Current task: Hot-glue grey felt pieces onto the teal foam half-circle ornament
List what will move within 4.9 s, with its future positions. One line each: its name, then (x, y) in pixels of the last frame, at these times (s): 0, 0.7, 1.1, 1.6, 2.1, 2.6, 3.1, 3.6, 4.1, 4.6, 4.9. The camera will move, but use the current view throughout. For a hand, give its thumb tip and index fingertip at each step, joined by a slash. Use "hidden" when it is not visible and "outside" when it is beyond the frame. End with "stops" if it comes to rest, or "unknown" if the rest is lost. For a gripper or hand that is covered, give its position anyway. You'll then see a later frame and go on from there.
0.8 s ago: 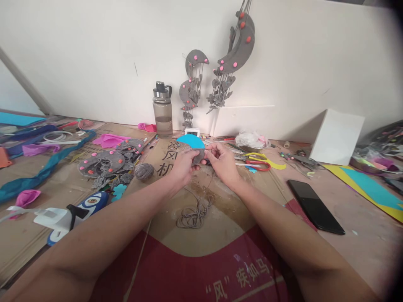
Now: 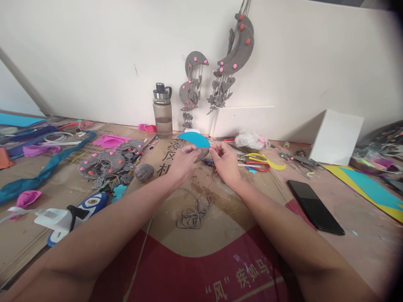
teal foam crescent partly wrapped in grey: (195, 141) (194, 137) (184, 140) (182, 143) (185, 144) (187, 145) (188, 146) (190, 148) (194, 147) stops
blue hot glue gun: hidden hidden (210, 162) (219, 165) (220, 160) (221, 156) (224, 156) (224, 160) stops
left hand: (202, 150)/(199, 154) (203, 148)/(198, 149) (192, 148)/(190, 148) (191, 152)/(189, 152) (193, 153)/(191, 153) (195, 155)/(191, 156) (196, 156)/(192, 157) (198, 158)/(195, 158) (200, 158)/(197, 159) (201, 158)/(200, 159) (202, 160)/(200, 161)
right hand: (212, 149)/(211, 151) (209, 154)/(208, 157) (212, 155)/(212, 162) (219, 171)/(225, 173) unknown

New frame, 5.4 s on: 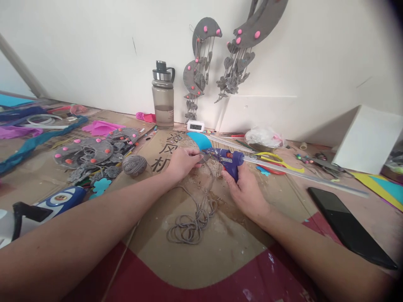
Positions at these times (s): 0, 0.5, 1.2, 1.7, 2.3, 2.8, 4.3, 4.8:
teal foam crescent partly wrapped in grey: (200, 141) (201, 141) (201, 142) (199, 141) (196, 139) (196, 138) (199, 128) (200, 132)
blue hot glue gun: (230, 159) (229, 160) (228, 160) (230, 160) (231, 158) (234, 157) (244, 168) (244, 168)
left hand: (206, 157)/(203, 158) (206, 157)/(203, 159) (205, 157)/(203, 159) (204, 155)/(203, 156) (203, 152)/(202, 154) (203, 151)/(200, 153) (205, 143)/(206, 145) (207, 144)/(208, 147)
right hand: (224, 171)/(227, 159) (224, 172)/(227, 161) (224, 172)/(227, 161) (225, 172)/(227, 161) (227, 170)/(229, 159) (228, 169)/(230, 159) (206, 149)/(214, 140) (218, 146)/(216, 147)

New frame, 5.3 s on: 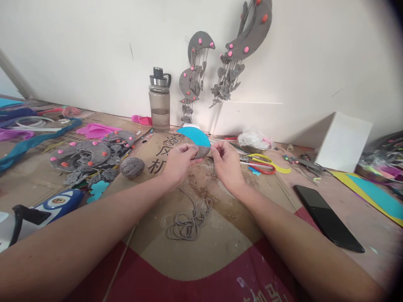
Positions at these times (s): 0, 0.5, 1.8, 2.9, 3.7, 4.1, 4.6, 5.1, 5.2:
teal foam crescent partly wrapped in grey: (196, 137) (196, 137) (197, 137) (215, 144) (199, 137) (200, 139) stops
blue hot glue gun: (236, 168) (236, 168) (236, 168) (236, 168) (236, 168) (226, 163) (228, 139) (217, 152) (217, 152)
left hand: (202, 148)/(200, 151) (201, 148)/(201, 151) (197, 146)/(198, 147) (202, 154)/(202, 153) (190, 142)/(190, 144) (191, 145)/(190, 146) (191, 147)/(189, 147) (195, 148)/(192, 150) (195, 149)/(193, 151)
right hand: (214, 149)/(212, 149) (213, 148)/(211, 151) (209, 148)/(209, 152) (207, 155)/(200, 151) (220, 145)/(218, 147) (229, 169)/(235, 169) (221, 155)/(222, 145) (215, 163)/(216, 151) (215, 164)/(216, 152)

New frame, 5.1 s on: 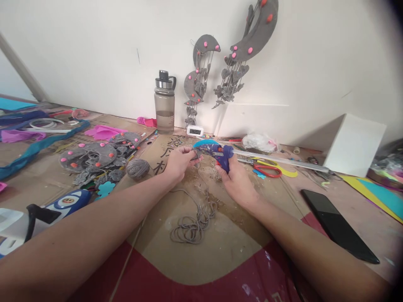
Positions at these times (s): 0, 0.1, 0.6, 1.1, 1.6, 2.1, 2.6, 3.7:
teal foam crescent partly wrapped in grey: (203, 143) (204, 144) (203, 143) (203, 142) (202, 138) (205, 142) (211, 139) (209, 140)
blue hot glue gun: (222, 154) (222, 155) (223, 156) (224, 156) (226, 154) (229, 159) (239, 178) (239, 178)
left hand: (199, 150)/(196, 153) (199, 151)/(197, 153) (198, 151)/(196, 152) (198, 149)/(195, 150) (193, 145)/(190, 146) (196, 147)/(193, 148) (201, 146)/(196, 148) (195, 143)/(192, 146)
right hand: (219, 166)/(220, 153) (219, 166)/(220, 154) (220, 167)/(221, 155) (222, 166)/(222, 156) (223, 166)/(225, 155) (230, 165)/(235, 165) (201, 154)/(211, 150) (207, 152)/(207, 154)

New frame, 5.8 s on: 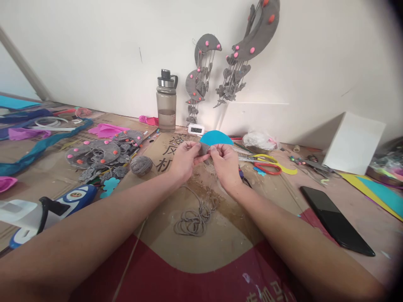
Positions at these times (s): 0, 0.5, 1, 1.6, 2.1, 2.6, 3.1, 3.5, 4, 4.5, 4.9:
teal foam crescent partly wrapped in grey: (215, 138) (201, 142) (193, 137) (195, 137) (198, 135) (188, 133) (177, 132) (175, 130) (179, 129) stops
blue hot glue gun: (241, 174) (241, 174) (241, 174) (241, 174) (241, 174) (241, 174) (241, 174) (241, 174) (227, 159) (223, 134) (216, 141)
loose grey yarn strand: (193, 221) (194, 220) (196, 216) (197, 216) (198, 214) (199, 213) (210, 202) (211, 211) (216, 232) stops
left hand: (202, 145)/(198, 146) (207, 153)/(204, 154) (203, 147)/(197, 149) (202, 148)/(194, 150) (203, 145)/(199, 147) (195, 142)/(188, 146) (185, 138)/(177, 144) (183, 137)/(176, 142) (188, 137)/(180, 141) (190, 136)/(184, 141) (190, 137)/(185, 140)
right hand: (211, 147)/(211, 151) (207, 152)/(204, 153) (212, 151)/(211, 148) (213, 150)/(211, 147) (217, 147)/(216, 148) (210, 152)/(207, 154) (214, 158)/(208, 165) (249, 215)/(245, 204) (231, 167)/(236, 170) (215, 148)/(215, 139) (209, 153)/(208, 145)

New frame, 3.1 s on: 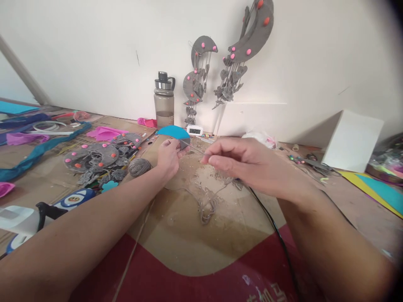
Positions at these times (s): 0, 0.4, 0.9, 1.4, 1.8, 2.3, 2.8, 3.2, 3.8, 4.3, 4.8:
teal foam crescent partly wrapped in grey: (174, 133) (173, 132) (177, 131) (180, 130) (179, 129) (180, 129) (179, 129) (180, 129) (177, 129) (177, 130) (186, 132)
blue hot glue gun: (237, 173) (237, 173) (226, 159) (220, 135) (213, 142) (212, 143) (213, 143) (211, 145) (217, 142) (222, 143) (218, 159)
loose grey yarn strand: (208, 204) (209, 212) (215, 234) stops
left hand: (183, 140)/(175, 145) (181, 139)/(174, 144) (186, 138)/(178, 143) (188, 138)/(182, 142) (188, 139)/(183, 141) (188, 139)/(183, 141) (187, 139)/(182, 141) (188, 140)/(183, 141) (186, 139)/(180, 140) (187, 138)/(180, 141) (192, 142)/(187, 142)
right hand: (210, 159)/(205, 167) (244, 217)/(241, 206) (230, 167)/(235, 171) (212, 149)/(212, 140) (207, 154)/(206, 146) (207, 156)/(206, 143) (208, 155)/(208, 142) (206, 157)/(204, 145) (211, 154)/(210, 144) (215, 153)/(218, 151) (221, 153)/(229, 157)

